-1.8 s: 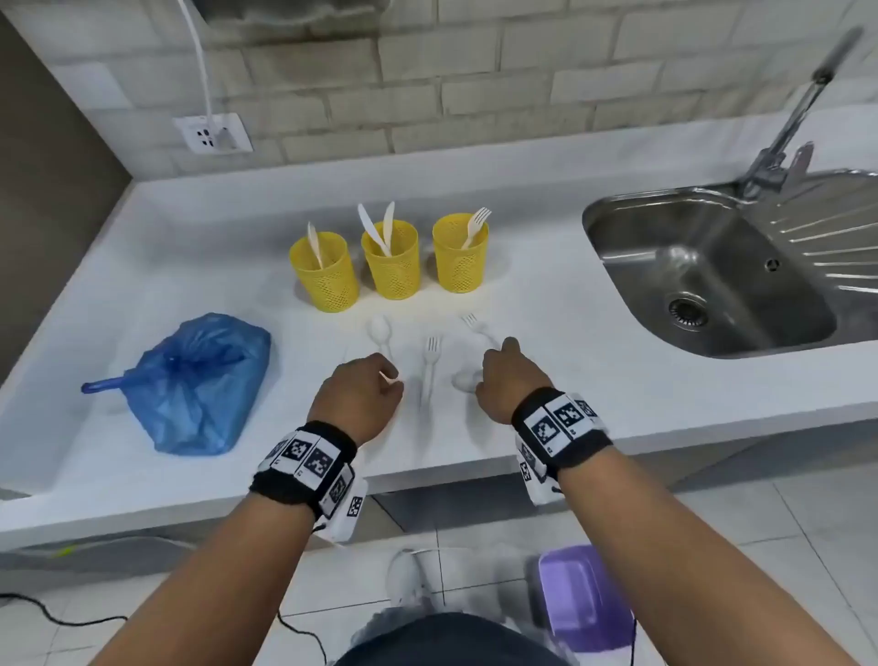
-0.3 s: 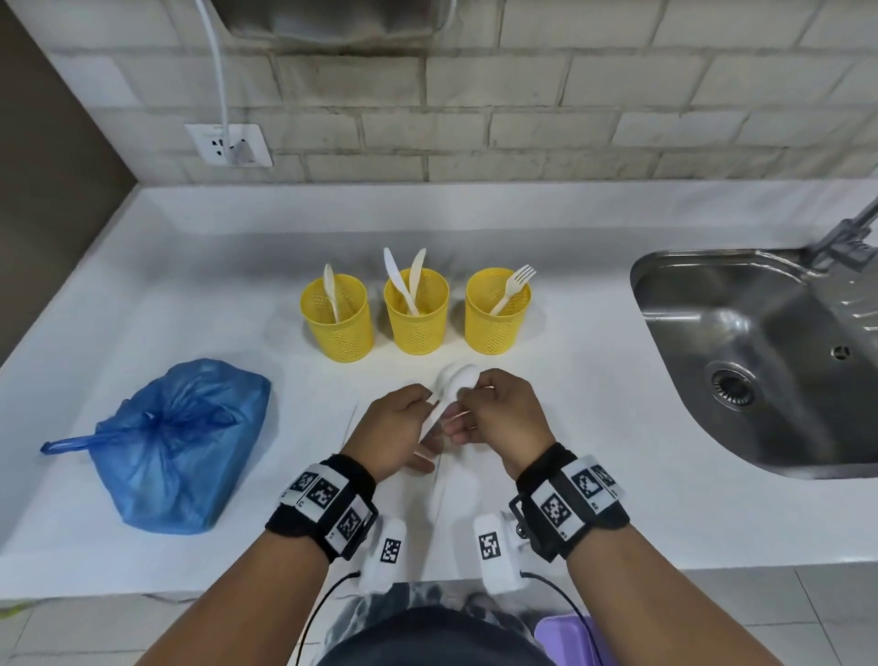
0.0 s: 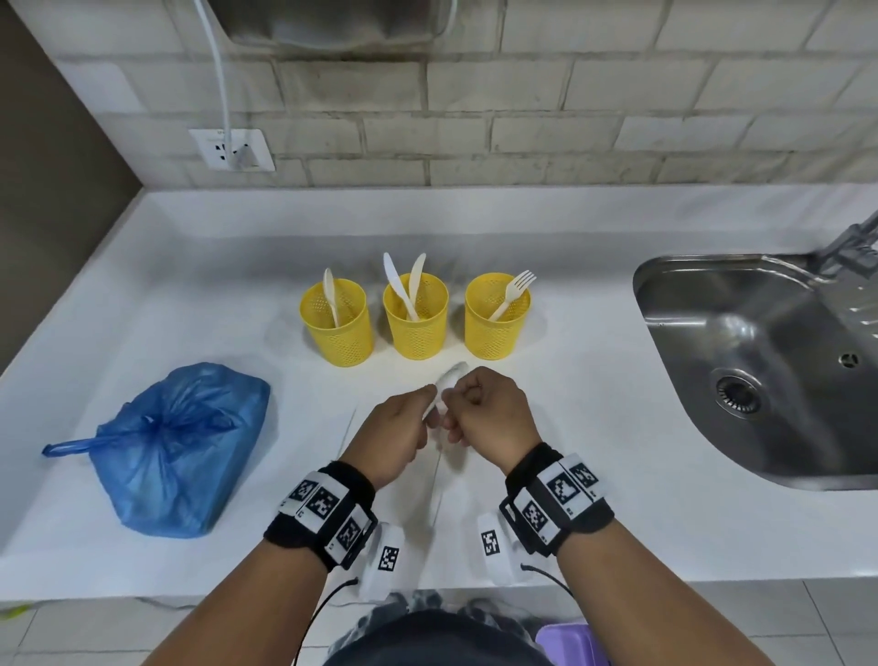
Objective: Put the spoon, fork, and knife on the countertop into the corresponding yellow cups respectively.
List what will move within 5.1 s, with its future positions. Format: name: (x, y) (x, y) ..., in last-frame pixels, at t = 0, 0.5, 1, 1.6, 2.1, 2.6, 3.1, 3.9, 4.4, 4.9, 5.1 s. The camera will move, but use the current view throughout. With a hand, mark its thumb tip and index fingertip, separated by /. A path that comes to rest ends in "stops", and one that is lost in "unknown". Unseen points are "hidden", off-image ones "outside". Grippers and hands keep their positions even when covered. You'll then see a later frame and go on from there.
white plastic spoon: (439, 393) (402, 379) (443, 380) (429, 370) (422, 376) (345, 370) (289, 404) (155, 404) (126, 376) (184, 321) (230, 300)
white plastic spoon: (439, 391) (415, 374) (419, 363) (424, 349) (417, 354) (350, 339) (326, 356) (263, 351) (261, 325) (294, 299) (313, 286)
white plastic fork: (455, 436) (455, 436) (455, 436) (462, 406) (462, 412) (387, 392) (345, 416) (273, 405) (268, 376) (306, 341) (330, 326)
white plastic fork: hidden (502, 389) (507, 388) (479, 413) (457, 409) (386, 389) (345, 411) (295, 398) (300, 369) (331, 341) (350, 330)
white plastic knife: (346, 433) (346, 433) (346, 433) (346, 433) (353, 454) (359, 472) (365, 489) (359, 333) (384, 272) stops
left hand: (431, 389)/(428, 426) (423, 417)/(394, 428) (444, 426)/(428, 421) (453, 407)/(420, 405) (454, 403)/(415, 403) (394, 382)/(347, 396) (347, 398)/(329, 420) (294, 394)/(282, 418) (293, 369)/(297, 384) (325, 339)/(325, 354) (344, 330)/(340, 348)
right hand: (452, 395)/(455, 401) (515, 382)/(523, 386) (500, 397)/(514, 395) (467, 392)/(477, 399) (464, 409)/(460, 406) (429, 388)/(426, 399) (362, 446)/(388, 435) (361, 338)/(363, 338) (389, 281)/(387, 281) (357, 302)/(350, 296) (335, 294)/(342, 319)

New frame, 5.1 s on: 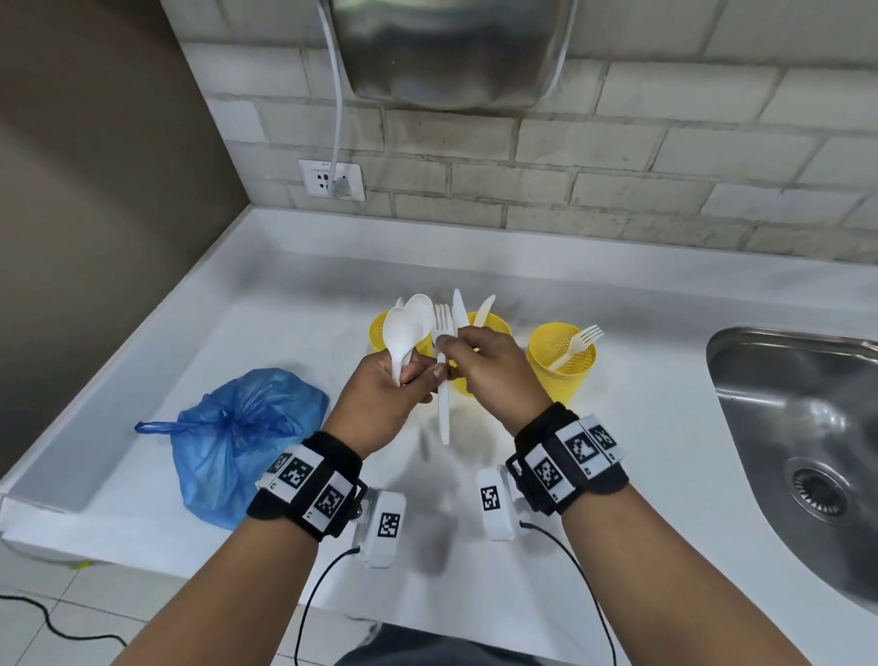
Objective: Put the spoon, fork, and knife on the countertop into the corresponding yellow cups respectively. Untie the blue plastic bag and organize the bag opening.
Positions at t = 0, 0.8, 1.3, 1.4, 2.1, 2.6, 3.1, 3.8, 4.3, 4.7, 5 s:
white plastic spoon: (398, 347) (474, 334) (488, 328) (489, 322) (423, 275) (414, 312) (448, 338) stops
white plastic spoon: (417, 324) (466, 302) (468, 320) (469, 315) (399, 276) hidden hidden hidden hidden hidden hidden
white plastic fork: (443, 371) (513, 297) (500, 291) (500, 284) (608, 277) (584, 305) hidden hidden hidden hidden hidden
white plastic fork: (444, 371) (502, 293) (495, 289) (494, 282) (611, 274) (572, 307) hidden hidden hidden hidden hidden
blue plastic bag: (243, 438) (243, 438) (243, 438) (243, 438) (243, 438) (243, 438) (243, 438) (243, 438) (350, 378) (364, 397) (327, 417)
left hand: (437, 369)/(430, 385) (450, 335)/(464, 370) (468, 325)/(467, 341) (473, 331)/(463, 337) (408, 279)/(393, 277) (412, 326)/(398, 298) (428, 356)/(419, 341) (433, 331)/(425, 314) (375, 424)/(359, 401) (343, 401)/(317, 387) (318, 410)/(306, 402)
right hand: (439, 336)/(438, 358) (476, 293)/(489, 326) (480, 299)/(481, 312) (482, 292)/(484, 306) (610, 275)/(611, 258) (558, 318)/(580, 290) (576, 341)/(576, 329) (565, 338)/(562, 329) (483, 400)/(479, 389) (398, 407)/(408, 354) (348, 426)/(358, 377)

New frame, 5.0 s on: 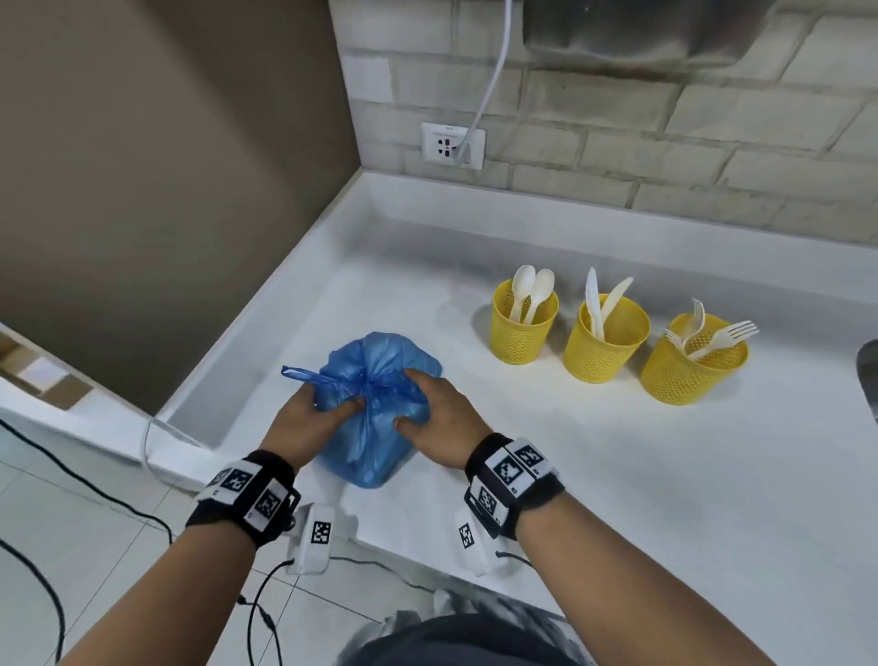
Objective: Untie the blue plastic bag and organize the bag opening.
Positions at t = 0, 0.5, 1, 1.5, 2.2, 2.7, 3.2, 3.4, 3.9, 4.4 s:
blue plastic bag: (373, 405) (299, 397) (342, 445) (510, 526) (619, 544) (640, 559) (664, 578) (668, 563) (680, 562) (708, 589)
left hand: (365, 397)/(352, 386) (314, 396)/(303, 383) (358, 437)/(350, 418) (491, 500)/(469, 461) (550, 476)/(542, 455) (540, 468)/(537, 464) (559, 476)/(554, 431) (542, 436)/(541, 428) (528, 371)/(522, 381) (581, 428)/(548, 352)
right hand: (394, 417)/(407, 366) (346, 403)/(356, 355) (395, 437)/(402, 389) (535, 508)/(539, 454) (586, 520)/(579, 488) (602, 500)/(601, 498) (606, 508)/(605, 477) (631, 496)/(626, 497) (636, 499)/(608, 453) (612, 513)/(608, 447)

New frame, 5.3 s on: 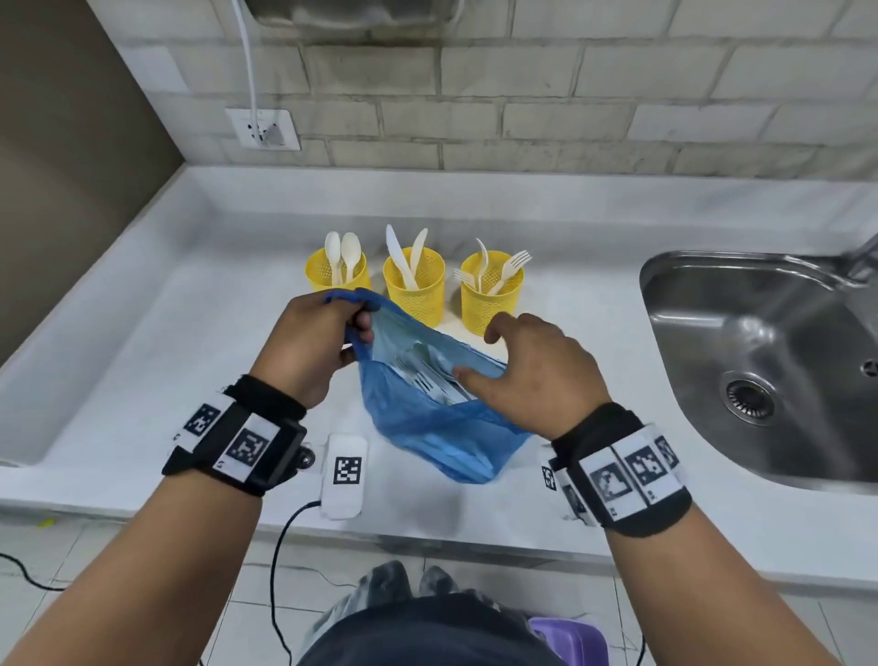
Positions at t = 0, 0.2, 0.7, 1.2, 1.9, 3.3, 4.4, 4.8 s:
blue plastic bag: (435, 395) (433, 399) (426, 402) (438, 389) (433, 402) (432, 416) stops
bunch of white plastic cutlery: (428, 375) (415, 376) (404, 384) (444, 380) (432, 392) (428, 406) (429, 415) (440, 418)
left hand: (359, 311)/(375, 311) (350, 312)/(365, 319) (355, 328)/(349, 345) (354, 321)/(368, 340) (398, 362)/(361, 335) (365, 358)/(371, 376) (370, 395)/(366, 398) (334, 393)/(347, 385)
right hand: (459, 366)/(491, 341) (505, 376)/(522, 348) (504, 362)/(504, 351) (511, 350)/(525, 364) (499, 368)/(527, 342) (496, 379)/(500, 383) (504, 415)/(504, 406) (510, 440)/(502, 405)

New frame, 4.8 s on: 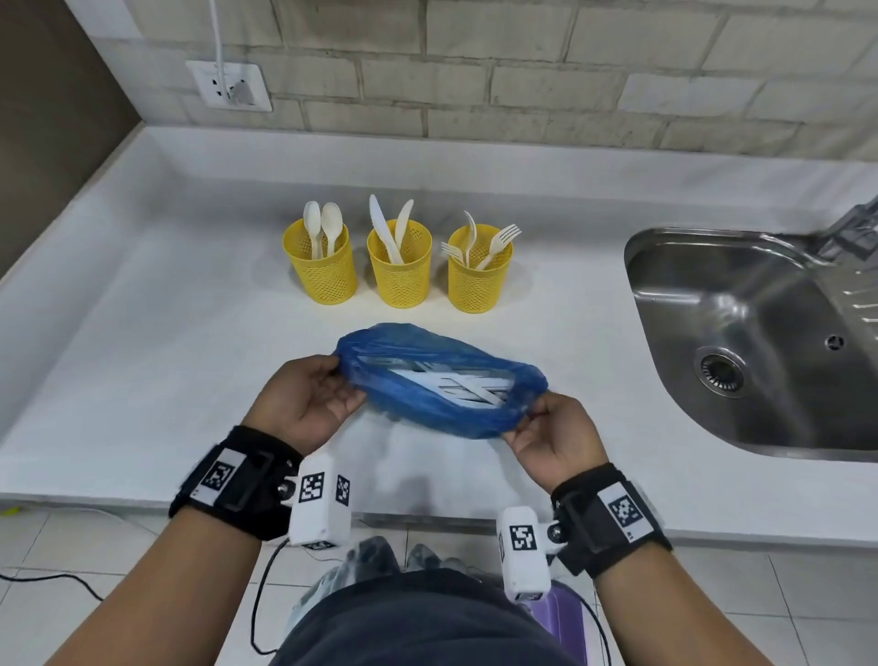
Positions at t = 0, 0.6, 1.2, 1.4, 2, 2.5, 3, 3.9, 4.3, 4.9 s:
blue plastic bag: (439, 382) (448, 380) (455, 384) (454, 381) (445, 376) (456, 373) (441, 386) (452, 416) (440, 388) (451, 358)
bunch of white plastic cutlery: (449, 384) (451, 368) (455, 370) (452, 369) (442, 364) (457, 362) (441, 384) (451, 412) (440, 380) (448, 354)
left hand: (342, 358)/(354, 350) (379, 328)/(388, 331) (384, 328)/(399, 344) (409, 342)/(388, 333) (393, 345)/(352, 330) (385, 396)/(394, 374) (370, 379)/(372, 391) (388, 364)/(386, 373) (380, 321)/(379, 342) (385, 299)/(383, 327)
right hand: (518, 405)/(508, 373) (545, 347)/(544, 358) (541, 338)/(529, 345) (522, 349)/(525, 343) (507, 350)/(525, 350) (523, 401)/(515, 367) (510, 393)/(524, 385) (525, 376)/(525, 381) (512, 337)/(518, 361) (545, 345)/(541, 357)

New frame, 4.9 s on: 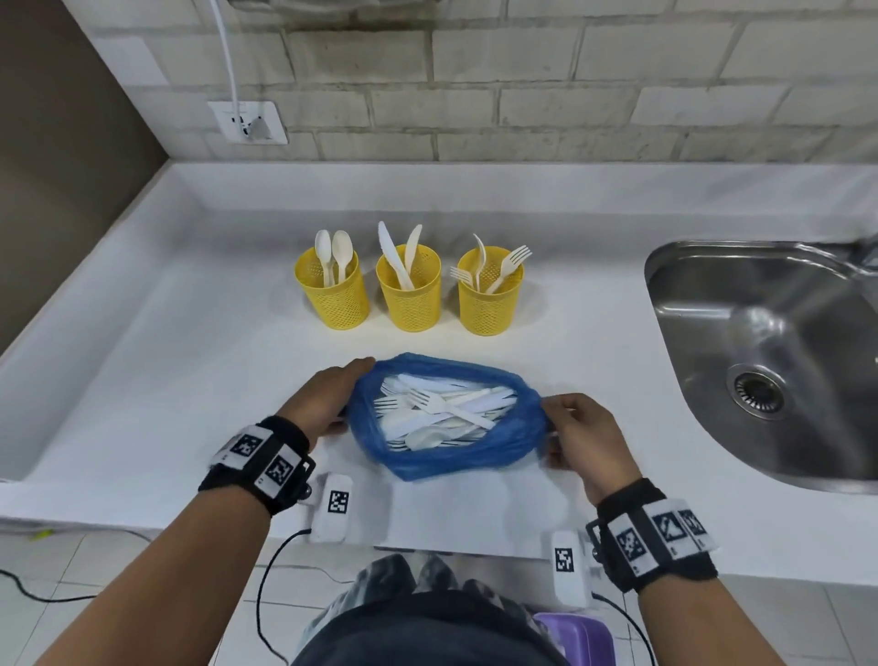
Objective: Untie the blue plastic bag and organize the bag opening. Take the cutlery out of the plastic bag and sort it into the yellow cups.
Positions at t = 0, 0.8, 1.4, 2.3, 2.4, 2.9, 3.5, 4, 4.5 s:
blue plastic bag: (446, 417) (454, 444) (454, 439) (412, 462) (420, 457) (420, 450) stops
bunch of white plastic cutlery: (443, 413) (449, 440) (456, 432) (413, 449) (413, 449) (410, 431) (410, 448) (409, 441) (414, 458)
left hand: (376, 359)/(375, 387) (358, 446)/(344, 468) (382, 410)/(381, 410) (401, 506)/(397, 512) (399, 490)/(379, 513) (409, 439)/(372, 435) (419, 477)/(369, 436) (403, 441)/(390, 439) (412, 440)/(389, 439)
right hand: (545, 401)/(542, 414) (548, 413)/(553, 383) (524, 451)/(538, 463) (436, 481)/(441, 493) (447, 483)/(458, 500) (416, 446)/(446, 466) (424, 465)/(441, 500) (421, 444)/(432, 459) (419, 448)/(442, 453)

